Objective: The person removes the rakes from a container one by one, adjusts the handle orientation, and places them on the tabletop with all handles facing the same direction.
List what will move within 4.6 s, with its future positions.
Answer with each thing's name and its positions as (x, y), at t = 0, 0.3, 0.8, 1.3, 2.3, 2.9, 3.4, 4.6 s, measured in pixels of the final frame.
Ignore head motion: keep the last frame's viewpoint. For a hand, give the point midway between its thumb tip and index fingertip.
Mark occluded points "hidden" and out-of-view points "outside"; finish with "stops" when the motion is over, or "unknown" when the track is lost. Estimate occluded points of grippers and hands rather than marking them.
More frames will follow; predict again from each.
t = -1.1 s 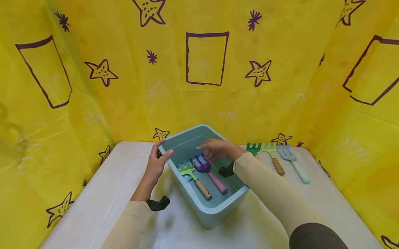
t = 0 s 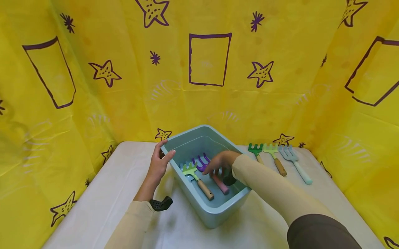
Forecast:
purple rake with pink handle: (210, 174) (209, 175) (209, 164) (207, 157) (247, 134) (277, 144) (292, 154) (325, 171)
right hand: (204, 177) (201, 176) (207, 167) (205, 159) (242, 135) (271, 146) (284, 157) (322, 175)

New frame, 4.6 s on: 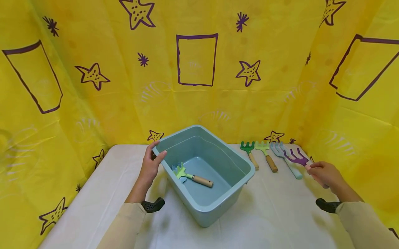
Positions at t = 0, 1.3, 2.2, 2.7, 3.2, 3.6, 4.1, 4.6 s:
purple rake with pink handle: (309, 165) (316, 173) (305, 172) stops
right hand: (310, 169) (316, 178) (302, 147) (274, 124) (240, 114) (216, 118) (194, 132) (185, 148)

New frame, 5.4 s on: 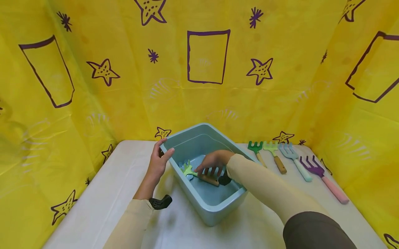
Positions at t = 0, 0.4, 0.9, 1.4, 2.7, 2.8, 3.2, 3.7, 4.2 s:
light green rake with wooden handle: (199, 176) (200, 175) (200, 174) (204, 163) (203, 146) (205, 143) (222, 135) (246, 134) (269, 148)
right hand: (194, 175) (196, 178) (198, 178) (200, 168) (203, 151) (204, 146) (220, 137) (246, 137) (268, 152)

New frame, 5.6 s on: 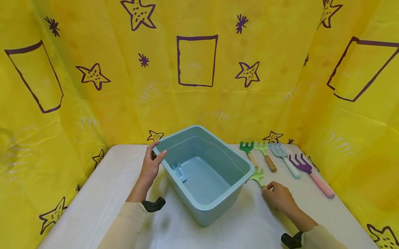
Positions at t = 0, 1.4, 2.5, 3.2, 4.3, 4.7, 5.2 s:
light green rake with wooden handle: (263, 187) (255, 172) stops
light blue rake with pale handle: (183, 178) (183, 178) (183, 178) (183, 178) (188, 183) (192, 178) (196, 171)
right hand: (265, 193) (254, 142) (185, 142) (174, 168) (185, 187) (187, 183) (192, 174)

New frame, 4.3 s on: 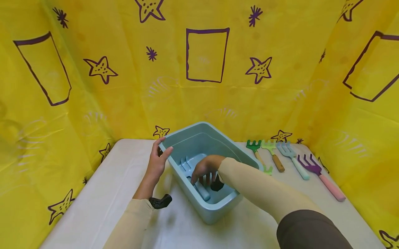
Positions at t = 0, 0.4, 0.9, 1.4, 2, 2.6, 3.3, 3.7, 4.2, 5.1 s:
light blue rake with pale handle: (195, 181) (198, 176) (203, 169) (203, 162) (203, 152) (226, 138) (262, 142) (278, 153) (293, 169) (312, 189)
right hand: (191, 185) (194, 180) (198, 171) (200, 165) (202, 155) (224, 141) (261, 144) (277, 155) (292, 170) (314, 192)

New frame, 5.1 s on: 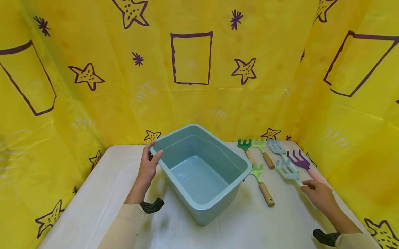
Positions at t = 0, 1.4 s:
light blue rake with pale handle: (300, 183) (318, 200)
right hand: (302, 187) (321, 203)

